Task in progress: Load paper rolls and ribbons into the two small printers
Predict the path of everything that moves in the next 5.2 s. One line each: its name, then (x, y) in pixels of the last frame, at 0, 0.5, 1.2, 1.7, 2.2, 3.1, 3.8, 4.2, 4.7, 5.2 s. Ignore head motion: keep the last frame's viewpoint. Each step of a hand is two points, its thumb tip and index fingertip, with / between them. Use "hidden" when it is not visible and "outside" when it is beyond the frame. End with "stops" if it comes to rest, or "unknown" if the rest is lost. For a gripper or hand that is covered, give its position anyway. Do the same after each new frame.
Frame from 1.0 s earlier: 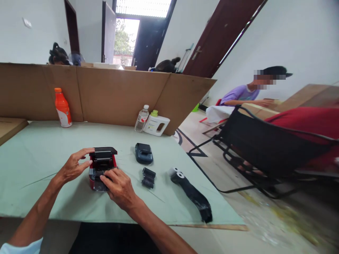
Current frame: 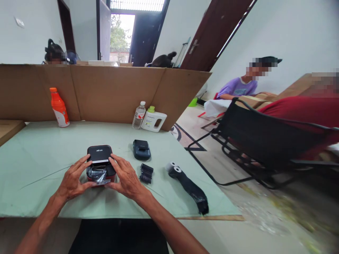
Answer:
red and black printer: (100, 164) (100, 164) (99, 163) (100, 162) (99, 162) (99, 161) (78, 152) stops
glossy black ribbon roll: (98, 175) (98, 175) (98, 175) (98, 175) (98, 175) (98, 175) (73, 159) stops
left hand: (94, 181)/(93, 162) (94, 180)/(94, 164) (94, 179)/(95, 161) (98, 182)/(93, 159) (97, 181)/(94, 158) (98, 180)/(94, 156) (79, 166)/(70, 146) (75, 165)/(66, 146) (112, 174)/(118, 166) (131, 170)/(139, 161)
right hand: (105, 184)/(107, 159) (106, 182)/(107, 162) (107, 181)/(107, 160) (104, 182)/(106, 160) (104, 181)/(106, 159) (104, 180)/(107, 156) (81, 170)/(91, 144) (90, 174)/(95, 151) (145, 174)/(148, 161) (152, 171)/(151, 161)

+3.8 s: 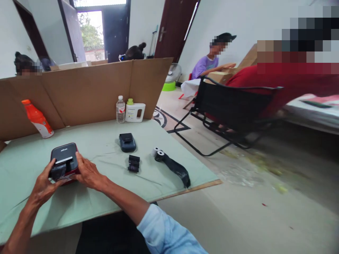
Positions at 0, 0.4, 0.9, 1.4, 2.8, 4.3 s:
short black ribbon roll: (133, 164) (133, 164) (135, 161) (137, 161) (140, 163) (138, 166)
left hand: (67, 176)/(56, 159) (63, 176)/(51, 160) (98, 176)/(101, 167) (120, 167)/(126, 156) (140, 171)/(144, 171) (113, 182)/(118, 179)
right hand: (70, 179)/(76, 151) (79, 181)/(81, 158) (134, 168)/(134, 155) (139, 164)/(137, 154) (143, 160)/(136, 156) (146, 163)/(140, 160)

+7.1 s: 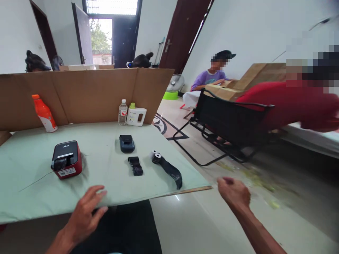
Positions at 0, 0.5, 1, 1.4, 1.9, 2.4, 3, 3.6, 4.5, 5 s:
small dark blue printer: (127, 143) (127, 143) (127, 143) (127, 143) (127, 143) (126, 140) (111, 159) (111, 161) stops
short black ribbon roll: (136, 166) (136, 166) (136, 166) (136, 166) (135, 158) (145, 163) stops
left hand: (101, 204)/(106, 191) (69, 171)/(56, 154) (66, 167)/(54, 155) (70, 163)/(61, 146) (118, 150)/(118, 139) (126, 149)/(122, 134) (109, 170)/(105, 150) (102, 162)/(103, 153) (103, 160)/(106, 150) (104, 160)/(106, 150)
right hand: (215, 174)/(219, 174) (84, 174)/(85, 157) (73, 174)/(75, 156) (98, 162)/(96, 151) (137, 162)/(138, 154) (131, 143)/(133, 141) (115, 166)/(116, 154) (112, 173)/(115, 149) stops

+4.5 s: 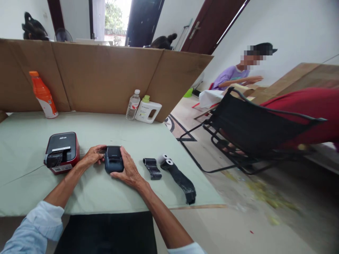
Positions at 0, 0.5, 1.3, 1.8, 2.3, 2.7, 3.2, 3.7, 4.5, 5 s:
short black ribbon roll: (152, 168) (152, 168) (152, 168) (152, 168) (152, 168) (152, 168) (152, 168) (143, 169) (147, 172) (147, 172)
left hand: (105, 157)/(108, 145) (105, 157)/(109, 145) (105, 157)/(109, 145) (106, 155)/(109, 144) (110, 155)/(113, 146) (110, 156)/(113, 146) (109, 153)/(113, 145) stops
right hand: (112, 174)/(120, 146) (111, 174)/(119, 147) (111, 174)/(119, 147) (111, 174)/(119, 146) (112, 170)/(120, 145) (115, 166)/(120, 146) (124, 162)/(126, 145) (139, 168)/(137, 165) (115, 165)/(112, 155) (116, 158)/(114, 159)

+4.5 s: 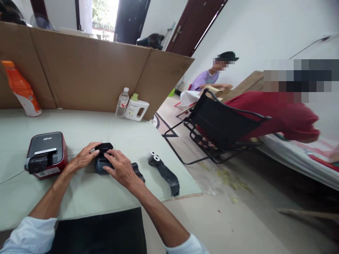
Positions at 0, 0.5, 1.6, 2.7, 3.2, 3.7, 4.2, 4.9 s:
short black ribbon roll: (138, 172) (138, 172) (138, 172) (138, 172) (133, 171) (125, 165) (106, 160) (105, 161)
right hand: (105, 165)/(102, 156) (106, 158)/(104, 159) (140, 147)/(137, 149) (140, 172)/(132, 161) (140, 171)/(126, 163) (125, 161)/(118, 158) (112, 156)/(104, 156) (110, 156)/(103, 156)

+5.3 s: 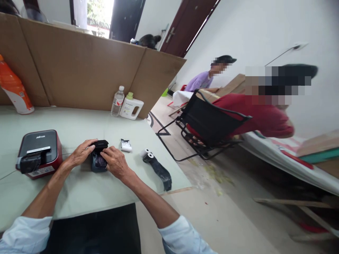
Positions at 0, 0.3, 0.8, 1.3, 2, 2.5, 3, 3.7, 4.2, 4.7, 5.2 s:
small dark blue printer: (99, 157) (99, 157) (99, 158) (100, 157) (100, 159) (100, 157) (99, 157) (99, 155) (99, 155) (111, 144) (123, 138)
short black ribbon roll: (100, 159) (99, 160) (98, 163) (101, 160) (101, 160) (101, 159) (100, 159) (100, 157) (100, 156) (111, 145) (123, 138)
small white paper roll: (126, 145) (126, 145) (126, 145) (126, 145) (126, 145) (126, 145) (126, 145) (126, 145) (125, 146) (129, 156) (129, 159)
left hand: (95, 146)/(98, 141) (95, 146)/(99, 141) (94, 152)/(99, 146) (95, 151)/(100, 147) (95, 153)/(101, 147) (97, 169)/(98, 149) (94, 172)/(97, 149) (95, 169)/(97, 147) (95, 168)/(101, 144) (108, 157)/(111, 134) (121, 150)/(123, 128)
right hand: (107, 158)/(99, 155) (106, 160)/(99, 157) (105, 168)/(100, 160) (109, 156)/(105, 145) (109, 157)/(103, 149) (109, 158)/(103, 148) (109, 158)/(104, 148) (114, 152)/(110, 143) (126, 150)/(122, 147) (130, 162)/(125, 152) (131, 164)/(126, 156)

